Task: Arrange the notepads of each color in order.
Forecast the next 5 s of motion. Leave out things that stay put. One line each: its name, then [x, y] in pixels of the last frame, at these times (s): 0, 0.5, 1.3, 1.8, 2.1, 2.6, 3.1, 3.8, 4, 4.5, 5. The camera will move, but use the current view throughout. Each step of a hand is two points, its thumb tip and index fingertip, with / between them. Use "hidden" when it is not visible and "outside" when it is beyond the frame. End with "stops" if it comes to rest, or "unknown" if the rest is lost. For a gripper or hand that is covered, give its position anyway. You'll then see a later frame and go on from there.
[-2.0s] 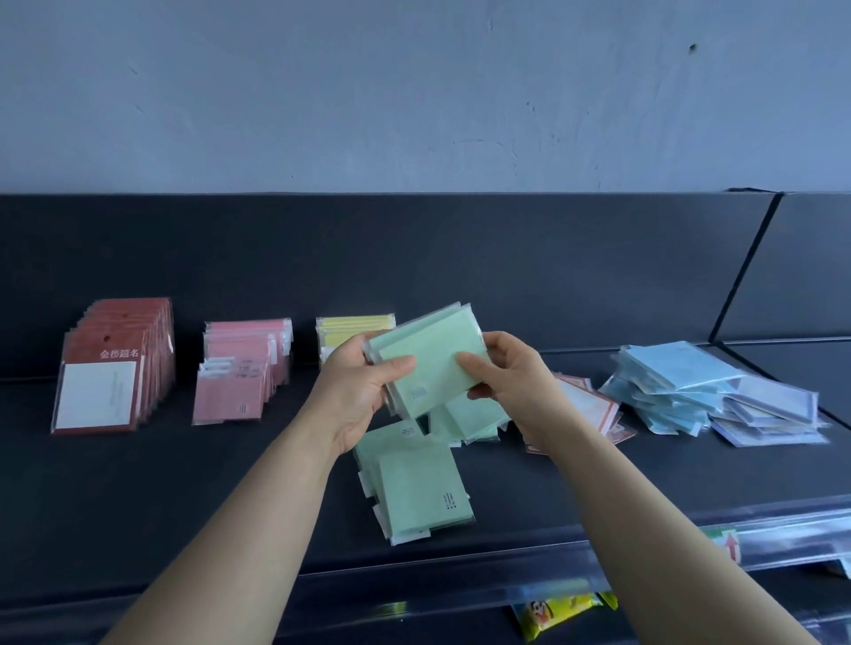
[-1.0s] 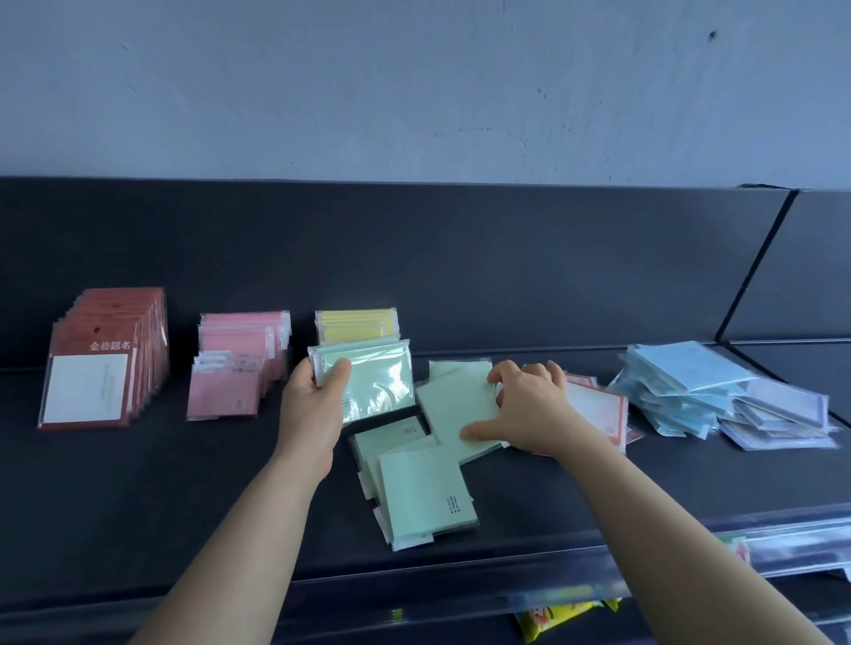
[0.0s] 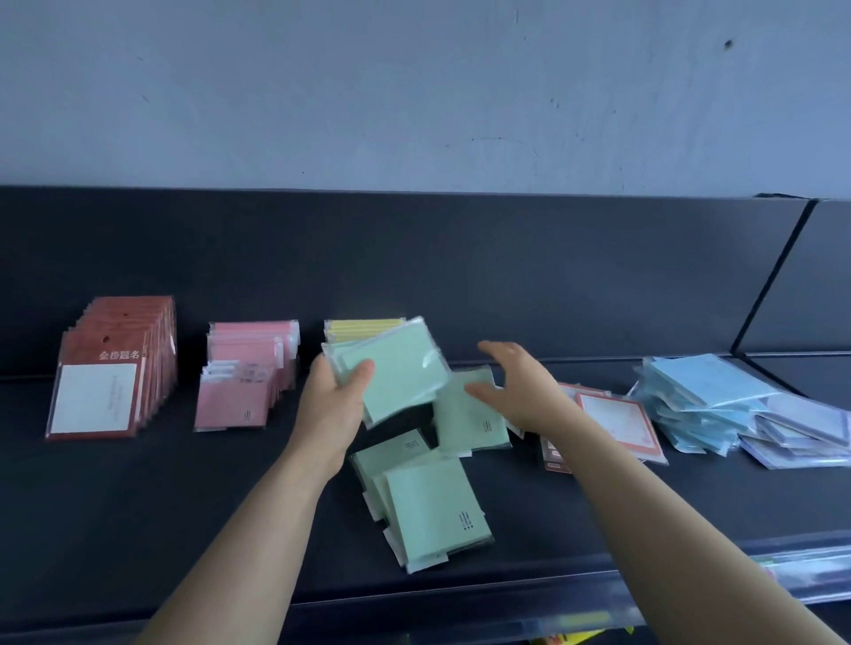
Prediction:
bunch of wide green notepads: [379, 374] [372, 370] [378, 351] [459, 335] [470, 358] [464, 350] stops
wide green notepad: [396, 368] [377, 367] hidden hidden hidden hidden hidden hidden hidden hidden hidden
wide green notepad: [469, 411] [482, 358] [391, 349] [465, 339] [475, 361] [470, 353] stops
bunch of square green notepads: [436, 507] [436, 507] [436, 507] [436, 507] [436, 507] [436, 507] [436, 507] [436, 507] [436, 507] [433, 506] [284, 485]
bunch of small green notepads: hidden [472, 418] [472, 418] [472, 418] [472, 418] [472, 418] [472, 418] [472, 418] [472, 418] [466, 428] [465, 480]
left hand: [369, 360]/[364, 349] [356, 358]/[355, 363] [364, 344]/[354, 341] [442, 326]/[433, 309] [452, 349]/[427, 324] [443, 354]/[432, 355] [437, 350]/[430, 360] [441, 348]/[430, 354] [440, 340]/[418, 322] [446, 511]/[409, 459] [299, 494]/[284, 452]
right hand: [463, 383]/[479, 341] [498, 349]/[504, 341] [461, 391]/[480, 401] [475, 355]/[482, 303] [495, 367]/[494, 329] [489, 356]/[494, 341] [487, 356]/[498, 361] [487, 360]/[507, 362] [496, 350]/[518, 346] [464, 434]/[471, 411] [419, 465]/[427, 402]

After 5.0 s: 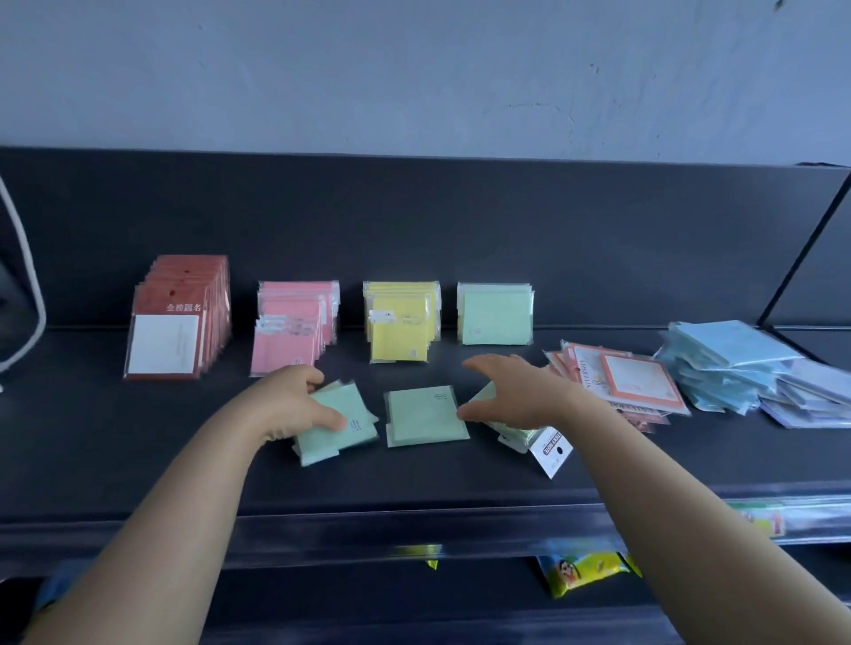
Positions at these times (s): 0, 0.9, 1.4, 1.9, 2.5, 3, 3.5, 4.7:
bunch of square green notepads: [335, 422] [333, 426] [337, 419] [321, 379] [225, 396] [371, 379] [403, 382] [464, 329]
square green notepad: [425, 415] [437, 376] [401, 390] [335, 373] [242, 393] hidden hidden hidden
square green notepad: hidden hidden hidden [329, 431] [345, 433] [382, 375] [407, 383] hidden
green notepad with white hang tag: [529, 438] [529, 438] [529, 438] [529, 438] [529, 438] [529, 438] hidden [490, 342]
left hand: [349, 427]/[333, 395] [353, 439]/[332, 395] [330, 390]/[335, 350] [293, 374]/[293, 360] [190, 391]/[187, 378] [368, 374]/[339, 356] [387, 370]/[378, 348] [463, 312]/[458, 287]
right hand: [455, 408]/[461, 356] [450, 368]/[454, 325] [408, 397]/[403, 371] [359, 379]/[357, 359] [347, 433]/[355, 409] [400, 366]/[408, 383] [502, 412]/[519, 397] [496, 341]/[508, 336]

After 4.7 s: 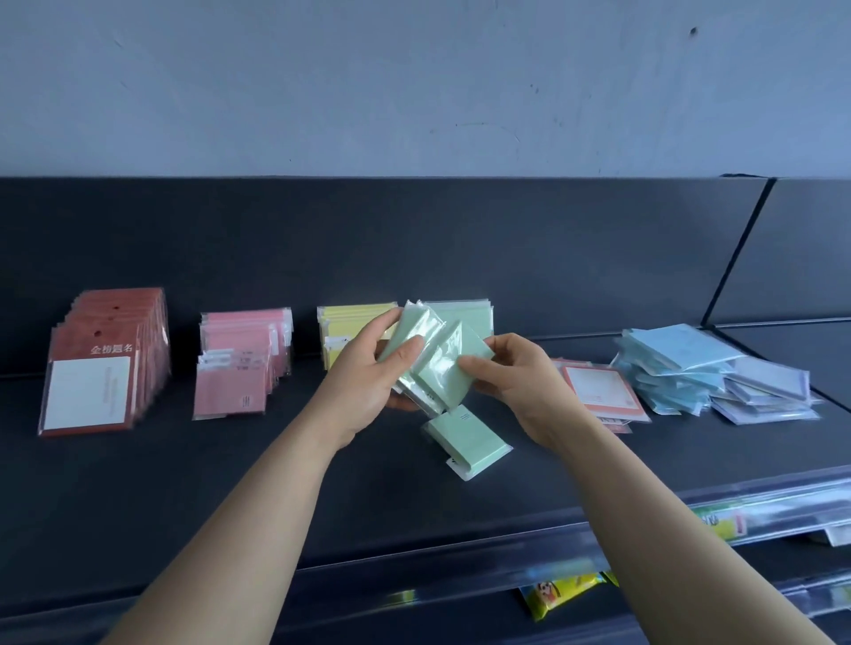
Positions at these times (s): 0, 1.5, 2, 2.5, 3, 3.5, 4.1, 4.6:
bunch of square green notepads: [423, 354] [463, 347] [465, 349] [463, 335] stops
green notepad with white hang tag: [452, 363] [469, 350] [469, 354] [470, 359] [470, 359] hidden hidden hidden
bunch of small green notepads: [468, 440] [468, 440] [468, 440] [468, 440] [456, 420] [471, 379] [468, 370] [468, 367]
left hand: [421, 336]/[414, 309] [454, 357]/[432, 354] [452, 361]/[432, 356] [473, 403]/[432, 376] [455, 433]/[461, 380] [457, 391]/[453, 371] [453, 372]/[438, 363] [453, 364]/[433, 357]
right hand: [457, 362]/[469, 356] [478, 364]/[492, 351] [478, 373]/[497, 361] [494, 391]/[505, 335] [501, 415]/[496, 377] [491, 382]/[488, 364] [503, 367]/[491, 355] [502, 360]/[500, 335]

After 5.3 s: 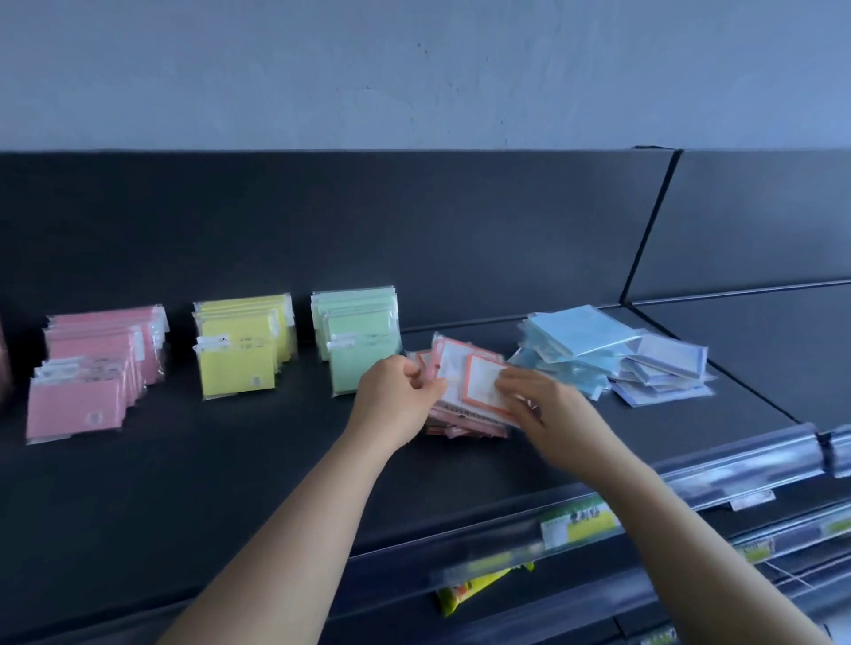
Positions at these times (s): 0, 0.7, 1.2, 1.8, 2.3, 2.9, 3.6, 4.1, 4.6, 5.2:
bunch of orange-bordered white notepads: [476, 382] [536, 444] [387, 456] [336, 456] [361, 449] [347, 444] [344, 433] [337, 451] [378, 461] [330, 453]
orange-bordered white notepad: hidden [481, 371] [445, 386] [459, 387] [353, 415] [336, 420] hidden hidden hidden hidden
orange-bordered white notepad: hidden hidden hidden hidden [467, 383] [463, 395] [376, 400] [334, 426] hidden hidden
orange-bordered white notepad: hidden hidden hidden hidden hidden hidden [457, 383] [458, 397] [446, 419] [339, 419]
left hand: [445, 375]/[430, 383] [455, 422]/[423, 393] [326, 419]/[321, 400] [318, 417]/[314, 397] [343, 413]/[318, 401] [330, 416]/[310, 398] [352, 394]/[311, 394] [290, 392]/[297, 404] [349, 378]/[353, 387] [316, 402]/[301, 400]
right hand: [511, 400]/[499, 394] [480, 430]/[476, 398] [447, 408]/[447, 343] [477, 364]/[488, 362] [487, 396]/[481, 392] [474, 393]/[496, 347] [447, 388]/[460, 385] [457, 429]/[490, 354] [461, 384]/[465, 370] [458, 422]/[476, 397]

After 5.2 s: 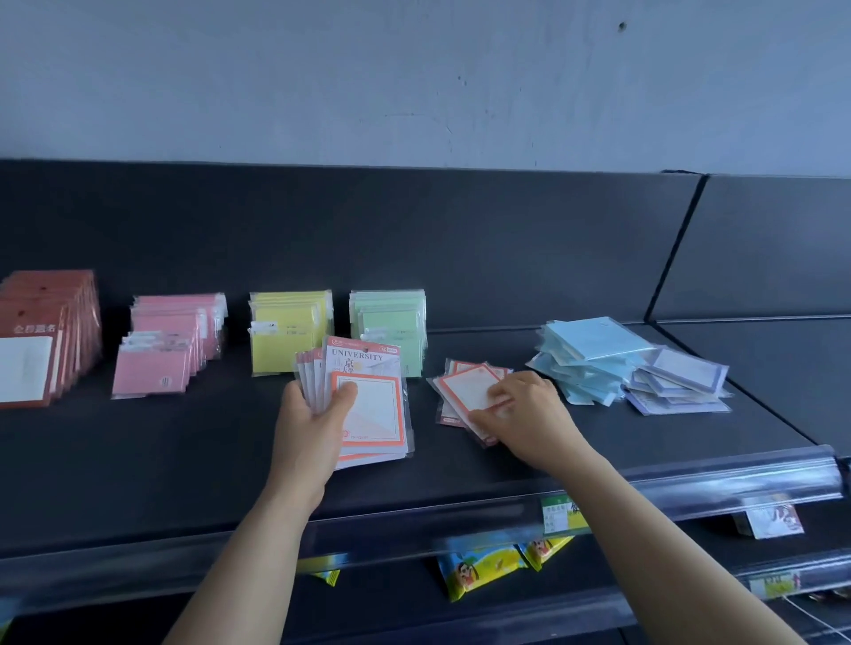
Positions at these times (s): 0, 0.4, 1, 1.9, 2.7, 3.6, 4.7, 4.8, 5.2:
bunch of orange-bordered white notepads: [360, 402] [367, 400] [421, 405] [359, 400] [387, 383] [453, 392] [502, 319] [501, 313] [486, 308]
orange-bordered white notepad: [475, 398] [484, 395] [446, 415] [369, 397] hidden hidden hidden hidden hidden
orange-bordered white notepad: hidden [451, 414] [451, 414] [489, 416] [437, 389] [455, 400] [504, 325] [503, 319] [486, 315]
left hand: [348, 380]/[336, 379] [355, 380]/[347, 376] [440, 384]/[414, 366] [337, 383]/[329, 380] [394, 373]/[359, 369] [446, 418]/[419, 355] [489, 335]/[467, 317] [488, 331]/[468, 310] [467, 327]/[449, 306]
right hand: [473, 413]/[492, 394] [498, 395]/[511, 346] [452, 383]/[454, 342] [485, 391]/[494, 379] [451, 398]/[467, 376] [472, 419]/[479, 358] [520, 351]/[519, 322] [521, 344]/[517, 319] [508, 338]/[495, 314]

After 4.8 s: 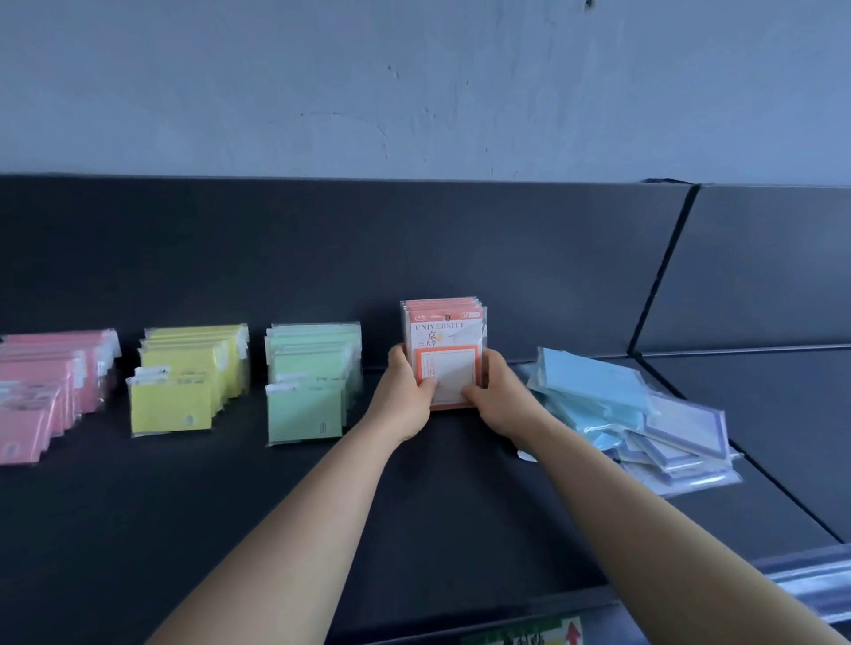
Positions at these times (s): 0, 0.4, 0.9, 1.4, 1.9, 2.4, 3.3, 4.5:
bunch of orange-bordered white notepads: [445, 354] [429, 347] [428, 348] [427, 355] [427, 357] [430, 344] stops
orange-bordered white notepad: [448, 362] [430, 354] [430, 357] [428, 366] [428, 369] [432, 352] stops
large blue notepad: [594, 379] [594, 379] [594, 379] [594, 379] [594, 379] [594, 379] [553, 379] [494, 438]
left hand: [431, 375]/[410, 347] [410, 368]/[392, 341] [413, 375]/[408, 359] [410, 357]/[402, 329] [410, 416]/[411, 402] [411, 399]/[409, 379] [548, 385]/[537, 403] [490, 406]/[494, 416]
right hand: [471, 392]/[469, 357] [457, 382]/[443, 351] [449, 379]/[444, 361] [464, 378]/[476, 342] [465, 419]/[450, 407] [465, 404]/[451, 383] [609, 406]/[591, 406] [692, 370]/[689, 390]

